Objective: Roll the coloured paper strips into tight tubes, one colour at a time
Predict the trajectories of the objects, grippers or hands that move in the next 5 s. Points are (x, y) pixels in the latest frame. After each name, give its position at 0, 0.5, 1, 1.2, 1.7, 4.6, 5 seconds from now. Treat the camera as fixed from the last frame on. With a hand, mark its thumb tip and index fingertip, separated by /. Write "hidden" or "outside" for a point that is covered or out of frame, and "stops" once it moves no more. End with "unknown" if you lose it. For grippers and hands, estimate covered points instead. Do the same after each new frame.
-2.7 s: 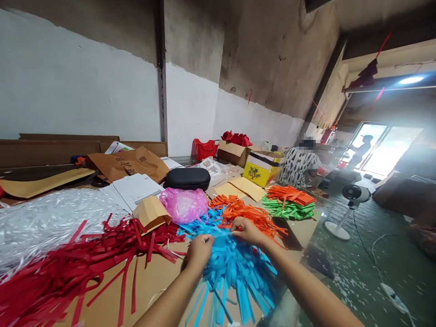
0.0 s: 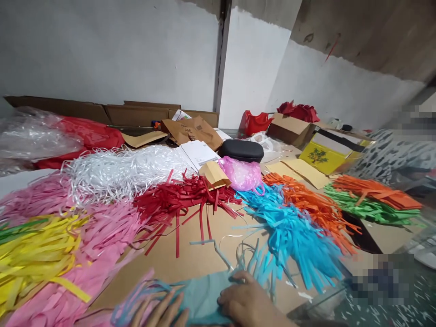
blue fringed paper sheet: (203, 296) (201, 300) (209, 290) (209, 287) (209, 288) (211, 290) (211, 286)
right hand: (220, 322)/(220, 314) (227, 316)/(218, 317) (224, 277)/(231, 283) (221, 273)/(226, 274) (223, 272)/(227, 268) (233, 295)/(234, 304) (227, 277)/(230, 283)

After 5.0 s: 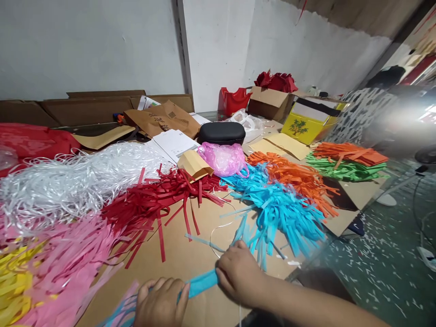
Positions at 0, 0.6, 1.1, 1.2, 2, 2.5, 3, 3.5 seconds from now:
left hand: (181, 282)/(181, 294) (190, 294)/(195, 288) (188, 292)/(195, 289) (188, 294)/(195, 289) (181, 282)/(182, 286) (185, 285)/(199, 281) (183, 292)/(194, 284) (178, 302)/(179, 306)
right hand: (219, 268)/(223, 273) (223, 271)/(223, 272) (219, 274)/(211, 273) (220, 271)/(216, 273) (218, 270)/(220, 270) (215, 272)/(220, 274) (206, 268)/(207, 270) (218, 278)/(220, 280)

